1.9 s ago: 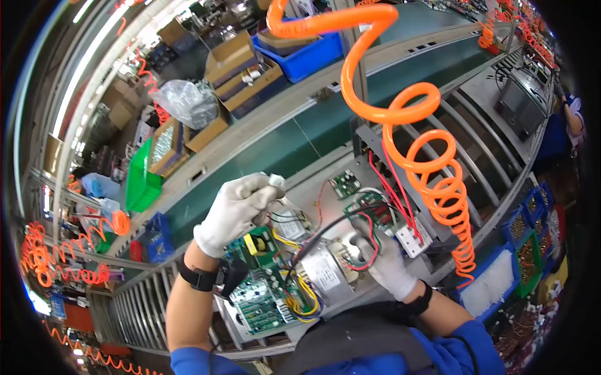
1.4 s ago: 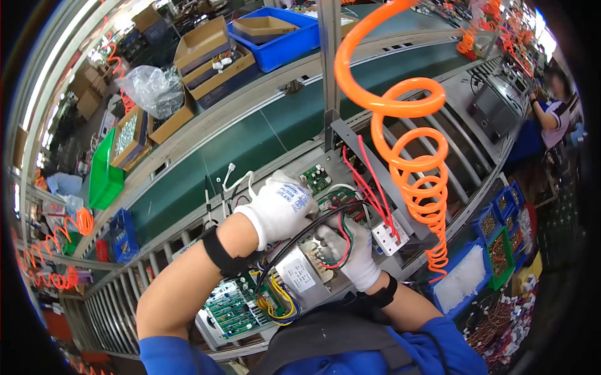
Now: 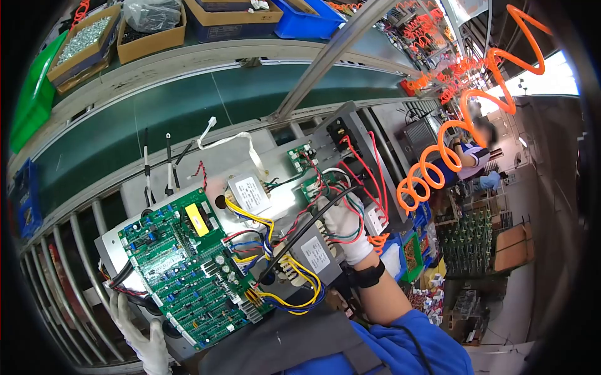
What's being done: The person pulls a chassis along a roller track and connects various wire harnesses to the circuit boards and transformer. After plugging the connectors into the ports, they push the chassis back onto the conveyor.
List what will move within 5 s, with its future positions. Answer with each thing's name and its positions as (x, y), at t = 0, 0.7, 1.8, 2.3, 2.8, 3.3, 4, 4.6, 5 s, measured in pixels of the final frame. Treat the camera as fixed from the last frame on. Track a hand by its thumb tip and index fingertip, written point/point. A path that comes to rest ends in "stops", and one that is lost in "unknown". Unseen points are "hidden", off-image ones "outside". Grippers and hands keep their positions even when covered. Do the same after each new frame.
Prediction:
metal chassis with circuit boards and transformer: (252, 239) (257, 238) (250, 251) (245, 242) (306, 312) (306, 312) (247, 236) (241, 236) (242, 231)
white wire harness with plug: (239, 137) (239, 137) (239, 137) (287, 177) (344, 239) (333, 262) (323, 166) (321, 171) (326, 166)
left hand: (147, 323)/(119, 294) (150, 317)/(119, 292) (221, 339)/(174, 322) (220, 333)/(180, 316) (238, 362)/(217, 366) (310, 245)/(310, 228) (175, 334)/(139, 323) (178, 333)/(145, 319) (176, 336)/(146, 321)
right hand: (342, 191)/(328, 185) (319, 205)/(316, 194) (285, 139)/(286, 123) (251, 129)/(234, 115) (340, 204)/(327, 143) (328, 259)/(313, 224) (318, 128)/(326, 128) (322, 134)/(321, 131) (331, 120)/(327, 121)

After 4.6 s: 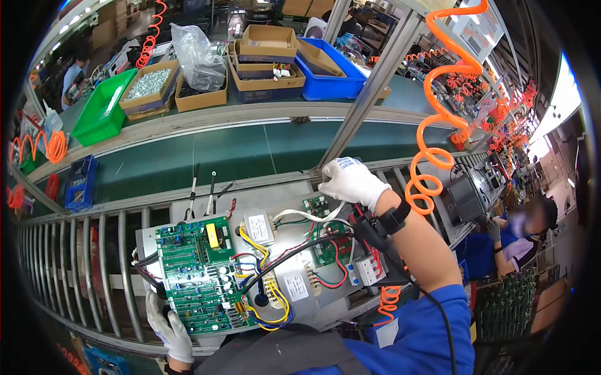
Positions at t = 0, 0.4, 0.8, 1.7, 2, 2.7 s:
metal chassis with circuit boards and transformer: (255, 264) (258, 261) (260, 263) (258, 269) (263, 266) (267, 268)
left hand: (171, 312)/(152, 294) (168, 315)/(151, 297) (173, 314)/(153, 291) (179, 311)/(157, 288) (179, 316)/(160, 295) (182, 320)/(163, 297)
right hand: (325, 186)/(328, 184) (328, 174)/(330, 175) (333, 170)/(329, 168) (333, 158)/(333, 164) (314, 180)/(321, 185) (328, 196)/(333, 195)

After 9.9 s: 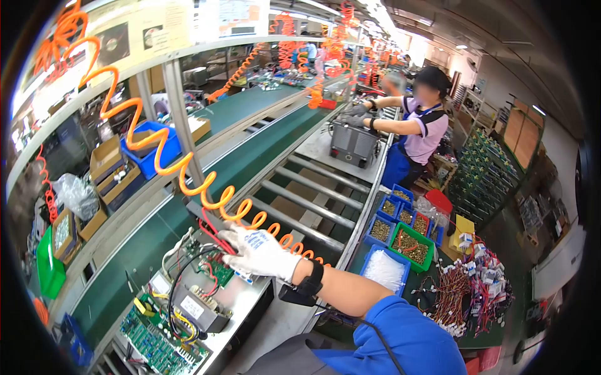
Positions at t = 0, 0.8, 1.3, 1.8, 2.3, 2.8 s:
metal chassis with circuit boards and transformer: (188, 300) (191, 306) (181, 313) stops
red and black wire harness: hidden (133, 362) (136, 358) (115, 344) (110, 340) (121, 340)
left hand: outside/(142, 372) outside/(143, 371) (124, 359)/(121, 354) (102, 342)/(104, 341) (100, 333)/(104, 328) (117, 330)/(120, 337)
right hand: (226, 261)/(223, 232) (233, 252)/(229, 227) (236, 250)/(227, 228) (216, 260)/(212, 244) (120, 296)/(119, 294) (155, 285)/(155, 284)

